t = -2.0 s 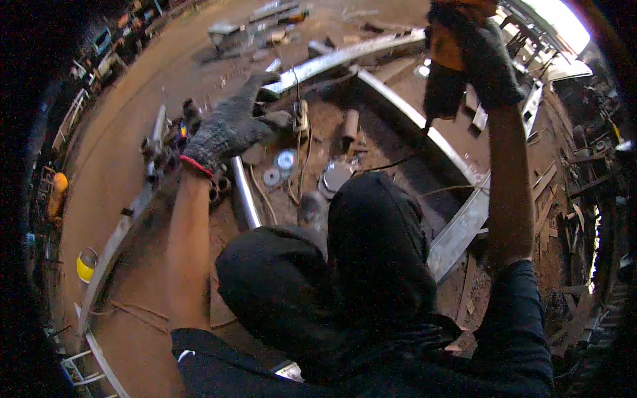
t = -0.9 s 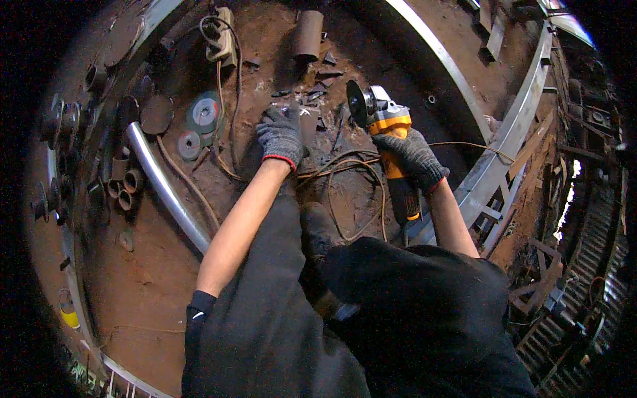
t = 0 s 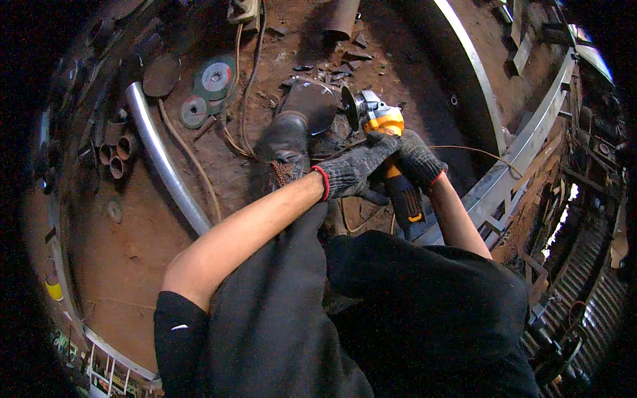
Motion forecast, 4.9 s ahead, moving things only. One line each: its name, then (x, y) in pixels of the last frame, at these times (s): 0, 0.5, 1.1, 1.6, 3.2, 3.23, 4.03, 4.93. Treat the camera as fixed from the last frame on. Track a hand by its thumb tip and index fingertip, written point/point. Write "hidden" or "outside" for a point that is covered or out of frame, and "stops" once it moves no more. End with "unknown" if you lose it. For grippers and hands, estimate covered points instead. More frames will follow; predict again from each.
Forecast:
orange and black angle grinder: (385, 129) (382, 132) (390, 125) (388, 127) (408, 90) (406, 90) (391, 104) (386, 106)
rusty metal plate with chalk marks: (311, 103) (311, 103) (311, 103) (311, 103) (305, 110) (305, 110) (302, 120) (302, 120)
left hand: (393, 139)/(401, 154) (395, 146)/(400, 155) (402, 151)/(401, 153) (403, 145)/(405, 153) (310, 109)/(299, 91) (310, 113)/(299, 94) (391, 143)/(398, 150) (414, 115)/(433, 130)
right hand: (377, 151)/(371, 140) (373, 150)/(368, 142) (372, 136)/(375, 136) (377, 142)/(376, 137) (403, 96)/(408, 111) (400, 97)/(406, 112) (380, 115)/(395, 126) (390, 132)/(385, 129)

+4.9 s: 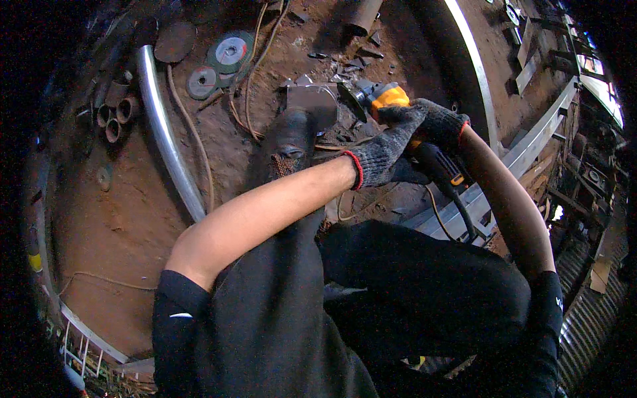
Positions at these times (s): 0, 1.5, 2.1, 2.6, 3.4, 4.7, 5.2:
orange and black angle grinder: (394, 102) (386, 101) (382, 94) stops
left hand: (421, 114)/(435, 130) (412, 106)/(424, 125) (409, 96)/(431, 110) (412, 96)/(434, 116) (411, 99)/(435, 114) (405, 99)/(426, 116) (402, 93)/(424, 107)
right hand: (394, 128)/(388, 124) (385, 125)/(377, 122) (380, 120)/(371, 110) (381, 120)/(371, 111) (376, 118)/(372, 115) (382, 122)/(374, 115) (382, 121)/(376, 114)

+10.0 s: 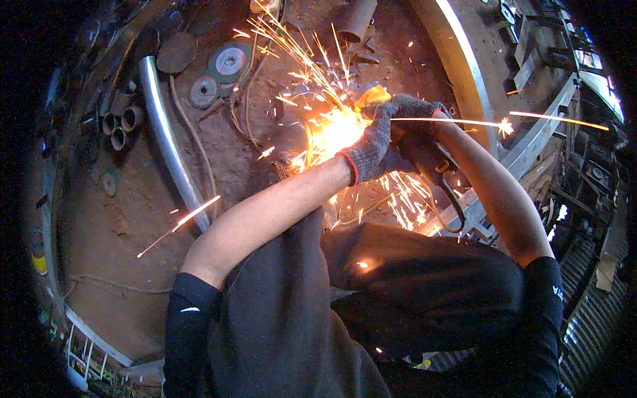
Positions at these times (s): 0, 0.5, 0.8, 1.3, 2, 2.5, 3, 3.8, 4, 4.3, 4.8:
left hand: (399, 100)/(425, 116) (393, 96)/(420, 113) (398, 102)/(427, 118) (400, 110)/(422, 128) (396, 100)/(422, 115) (396, 98)/(423, 114) (393, 98)/(425, 116) (391, 98)/(422, 118) (391, 97)/(419, 115) (393, 100)/(423, 118) (387, 93)/(418, 111)
right hand: (377, 123)/(371, 117) (385, 131)/(378, 122) (385, 138)/(382, 132) (382, 137)/(379, 129) (382, 130)/(374, 122) (379, 129)/(370, 119) (381, 128)/(378, 120) (379, 130)/(370, 119) (379, 130)/(366, 114) (381, 123)/(374, 115) (373, 124)/(369, 112)

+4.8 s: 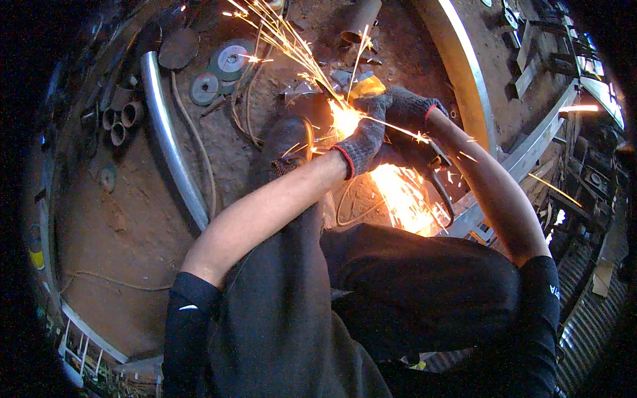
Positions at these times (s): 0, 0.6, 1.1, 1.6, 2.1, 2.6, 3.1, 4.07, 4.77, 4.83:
right hand: (373, 124)/(369, 112) (371, 120)/(357, 106) (378, 124)/(369, 114) (383, 127)/(372, 117) (377, 124)/(371, 116) (377, 125)/(368, 115) (380, 125)/(373, 118) stops

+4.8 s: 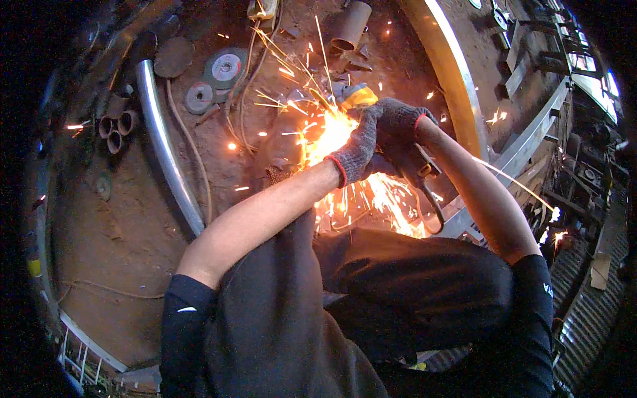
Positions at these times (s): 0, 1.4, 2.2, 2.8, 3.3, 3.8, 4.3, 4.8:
orange and black angle grinder: (363, 100) (370, 113) (365, 102) (365, 103) (364, 99) (367, 103) (367, 104) (362, 98)
left hand: (377, 103)/(407, 122) (392, 120)/(415, 125) (380, 102)/(409, 121) (384, 105)/(410, 122) (383, 101)/(411, 121) (388, 106)/(412, 123) (387, 106)/(410, 126) (380, 102)/(402, 119)

